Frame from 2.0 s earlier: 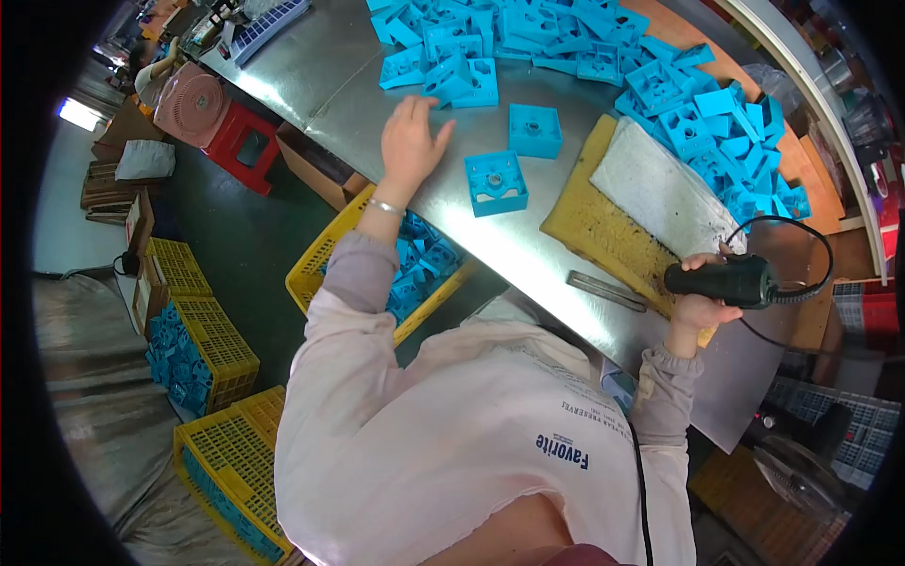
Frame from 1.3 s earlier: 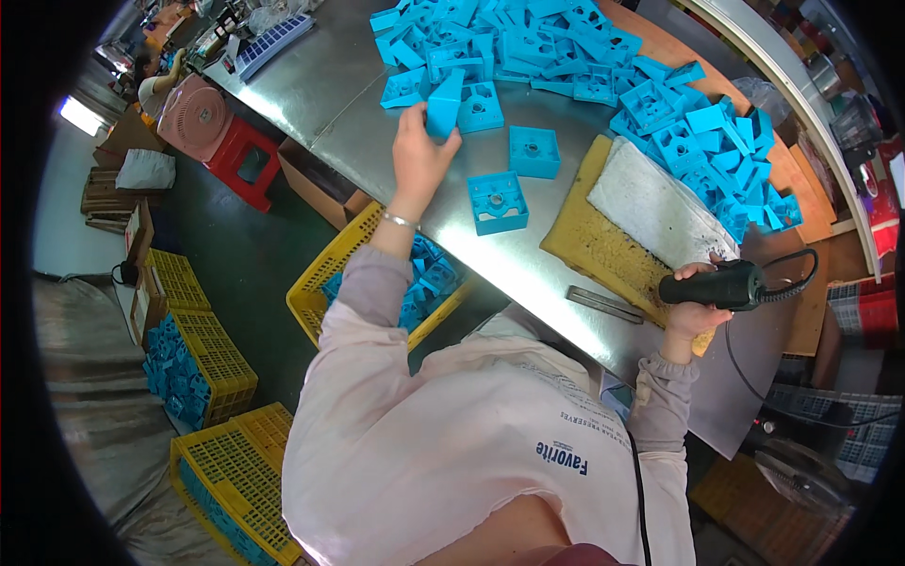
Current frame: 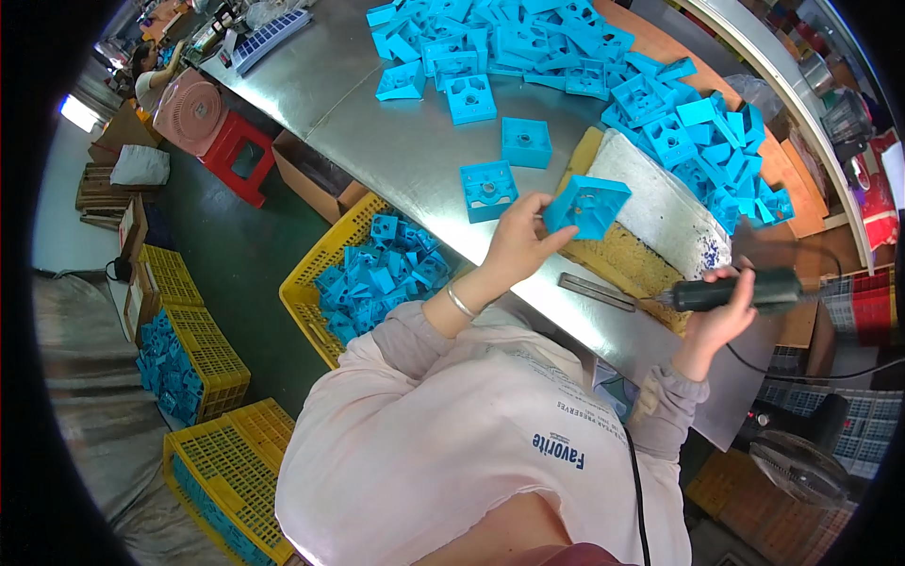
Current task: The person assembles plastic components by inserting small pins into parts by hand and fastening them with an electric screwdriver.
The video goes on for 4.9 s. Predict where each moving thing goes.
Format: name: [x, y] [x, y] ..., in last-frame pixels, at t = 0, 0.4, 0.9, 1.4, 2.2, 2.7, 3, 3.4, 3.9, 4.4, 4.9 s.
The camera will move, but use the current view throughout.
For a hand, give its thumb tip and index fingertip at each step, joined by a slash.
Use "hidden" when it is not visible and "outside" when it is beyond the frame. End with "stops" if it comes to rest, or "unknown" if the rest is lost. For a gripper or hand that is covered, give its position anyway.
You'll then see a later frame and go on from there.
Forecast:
dark green electric screwdriver: [733, 291] [759, 349] [751, 352] [754, 321] [752, 325] [748, 312] [747, 317] [745, 329] stops
blue plastic housing: [587, 207] [550, 191] [552, 218] [589, 228] [582, 233] stops
left hand: [571, 230]/[560, 211] [542, 217]/[531, 202] [521, 233]/[521, 207] [575, 246]/[565, 216] [447, 100]/[438, 98] [423, 100]/[425, 104] [459, 110]/[462, 105] [607, 230]/[611, 223] [618, 249]/[620, 245] [601, 261]/[603, 250] [601, 276]/[608, 264]
right hand: [748, 274]/[742, 261] [784, 366]/[776, 345] [765, 371]/[762, 356] [762, 345]/[752, 324] [746, 346]/[748, 327] [750, 318]/[745, 303] [747, 292]/[738, 278] [619, 254]/[628, 233] [620, 266]/[625, 255] [611, 273]/[617, 265] [611, 290]/[615, 279]

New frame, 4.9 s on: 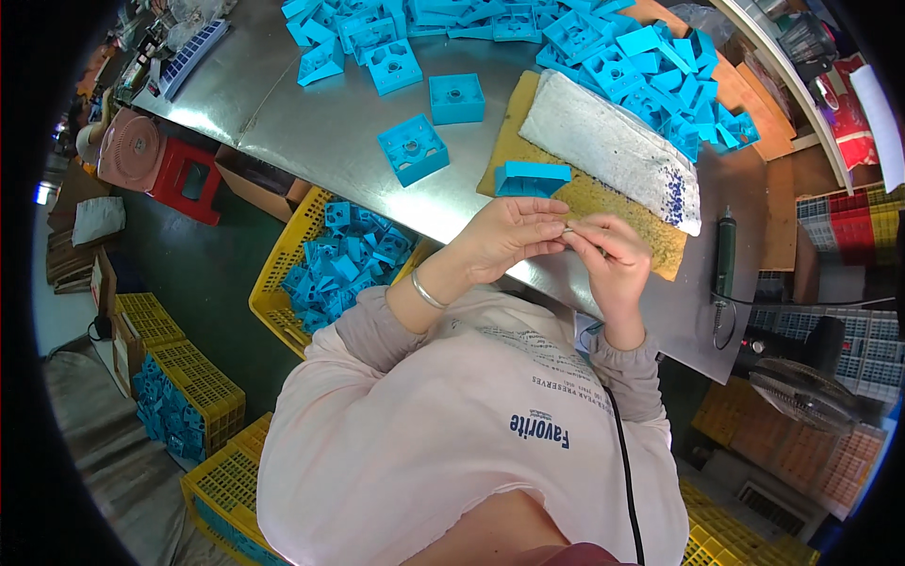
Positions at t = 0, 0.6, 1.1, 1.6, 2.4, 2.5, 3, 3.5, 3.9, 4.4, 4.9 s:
blue plastic housing: [532, 178] [551, 176] [583, 226] [581, 234] [601, 219] [597, 223] [582, 242] [567, 245] [491, 158] [386, 147] [329, 161]
small metal pin: [568, 226] [593, 216] [591, 201] hidden hidden hidden hidden hidden hidden hidden hidden
left hand: [558, 223]/[564, 210] [543, 175]/[542, 154] [574, 235]/[568, 217] [576, 246]/[569, 223] [535, 239]/[553, 234] [534, 241]/[550, 237] [530, 268]/[541, 261] [519, 273]/[533, 269] [468, 209]/[471, 196] [396, 198]/[380, 192] [351, 207]/[333, 201]
right hand: [571, 237]/[573, 224] [595, 221]/[599, 215] [592, 217]/[602, 206] [593, 236]/[594, 213] [627, 230]/[640, 194] [624, 232]/[639, 196] [613, 245]/[623, 203] [599, 246]/[607, 207] [529, 99]/[528, 88] [456, 55]/[452, 50] [475, 56]/[475, 54]

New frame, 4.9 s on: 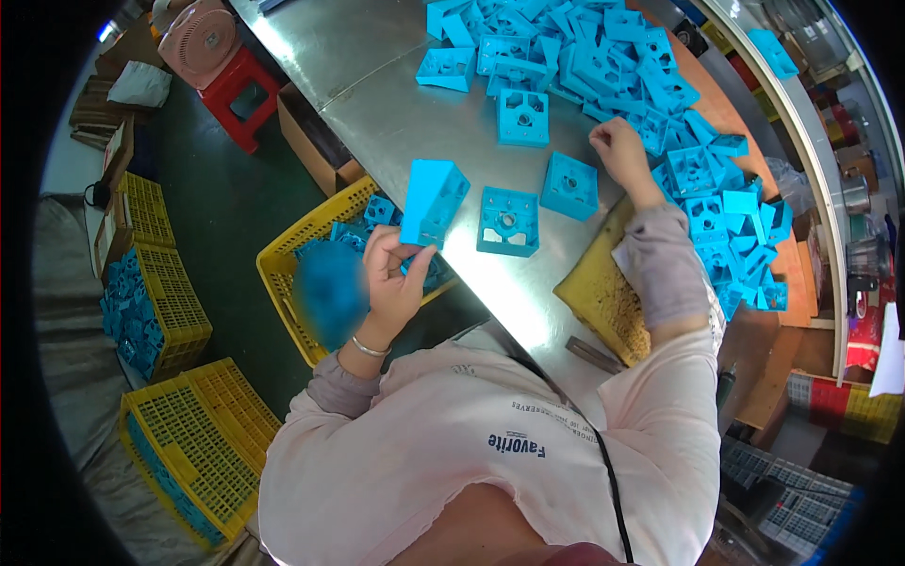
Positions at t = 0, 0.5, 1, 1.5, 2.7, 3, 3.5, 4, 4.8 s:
blue plastic housing: [433, 202] [447, 218] [404, 226] [375, 224] [386, 208] [491, 232] [513, 233] [529, 248] [601, 298]
blue plastic housing: [508, 221] [508, 221] [513, 222] [534, 239] hidden hidden hidden hidden hidden
left hand: [430, 252]/[415, 240] [441, 264]/[425, 251] [408, 272]/[387, 261] [385, 269]/[363, 261] [387, 252]/[367, 241] [476, 277]/[460, 260] [496, 277]/[481, 255] [509, 289]/[495, 266] [566, 347]/[562, 325]
right hand: [595, 140]/[596, 138] [600, 282]/[599, 277] [545, 237]/[540, 235] [587, 253]/[568, 256] [603, 297]/[605, 292] [598, 280]/[599, 276] [593, 288]/[595, 285] [592, 284]/[592, 283] [583, 349]/[590, 342]

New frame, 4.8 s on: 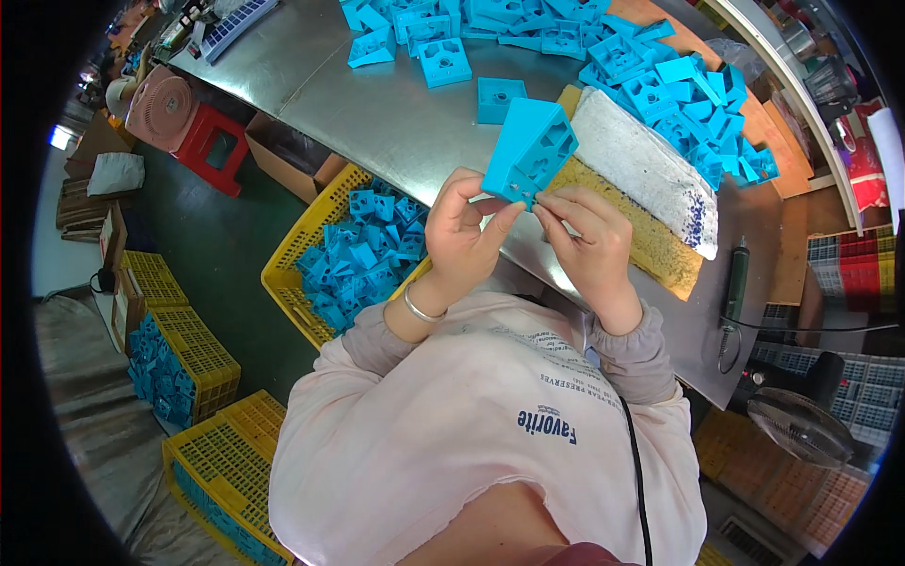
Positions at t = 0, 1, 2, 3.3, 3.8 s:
blue plastic housing: [530, 150] [542, 158] [501, 151] [515, 159] [521, 162]
left hand: [519, 210]/[502, 186] [532, 218]/[519, 200] [500, 203]/[480, 184] [511, 218]/[495, 197] [512, 223]/[498, 206]
right hand: [541, 213]/[544, 203] [553, 208]/[557, 206] [556, 197]/[560, 193] [531, 217]/[530, 208] [528, 217]/[537, 209]

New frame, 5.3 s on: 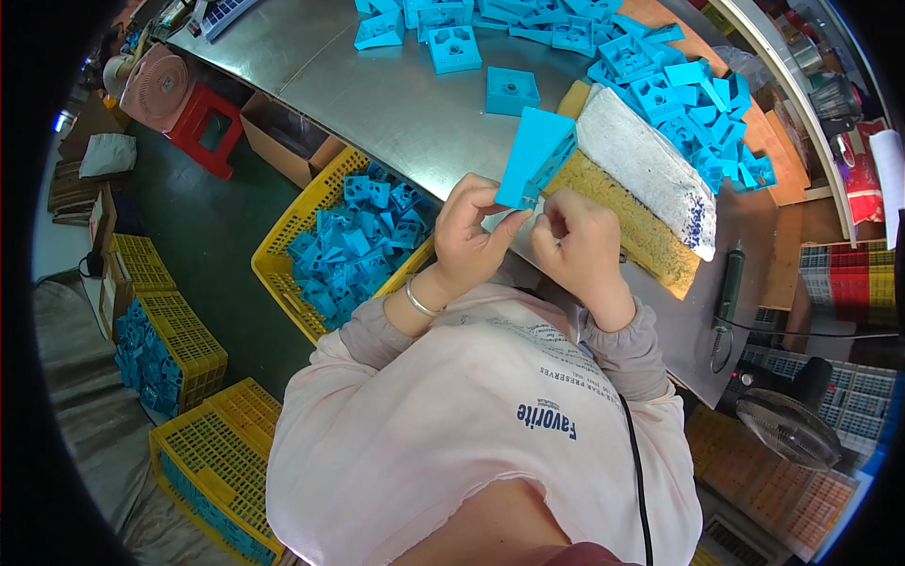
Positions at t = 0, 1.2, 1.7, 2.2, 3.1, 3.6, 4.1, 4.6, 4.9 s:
blue plastic housing: [536, 156] [538, 161] [544, 167] [546, 172] [555, 173] [585, 177] [597, 173] [603, 178] [588, 177]
left hand: [527, 216]/[513, 200] [529, 220]/[518, 202] [531, 221]/[522, 201] [532, 228]/[524, 204] [541, 226]/[534, 204] [564, 191]/[557, 167] [578, 226]/[572, 193] [582, 238]/[578, 205] [576, 229]/[564, 201]
right hand: [536, 225]/[550, 225] [535, 228]/[547, 212] [533, 230]/[552, 220] [533, 227]/[551, 216] [555, 212]/[559, 217] [605, 225]/[606, 195] [594, 231]/[606, 224] stops

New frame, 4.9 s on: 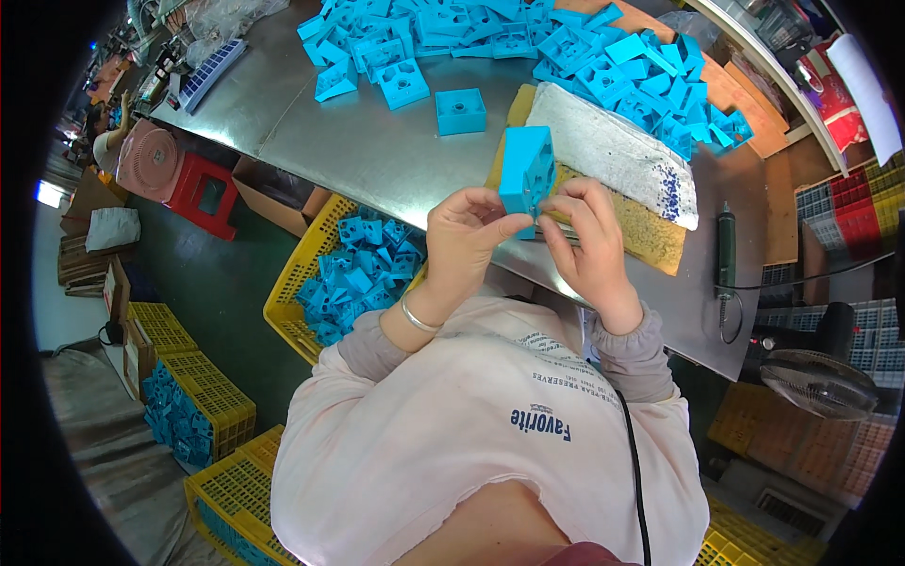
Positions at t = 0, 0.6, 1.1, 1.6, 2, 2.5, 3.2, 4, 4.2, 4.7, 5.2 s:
dark green electric screwdriver: [725, 253] [725, 253] [725, 253] [725, 253] [725, 253] [725, 253] [716, 247] [724, 228] [733, 254] [766, 255] [710, 246]
blue plastic housing: [526, 173] [538, 184] [540, 188] [520, 186] [569, 182] [564, 181] [578, 220] [548, 243] [555, 255] stops
left hand: [525, 224]/[508, 201] [533, 233]/[519, 212] [534, 236]/[521, 214] [507, 190]/[509, 173] [521, 193]/[522, 172] [547, 210]/[543, 171] [551, 257]/[549, 248] [526, 281]/[521, 273] [531, 290]/[527, 281] [538, 289]/[534, 279] [539, 290]/[532, 280]
right hand: [546, 220]/[551, 210] [551, 209]/[556, 200] [552, 211]/[553, 205] [551, 222]/[553, 187] [583, 219]/[581, 193] [591, 207]/[582, 190] [718, 221]/[705, 206] [737, 235]/[726, 217] [746, 241]/[730, 222] [746, 230]/[765, 217] [687, 224]/[705, 190]

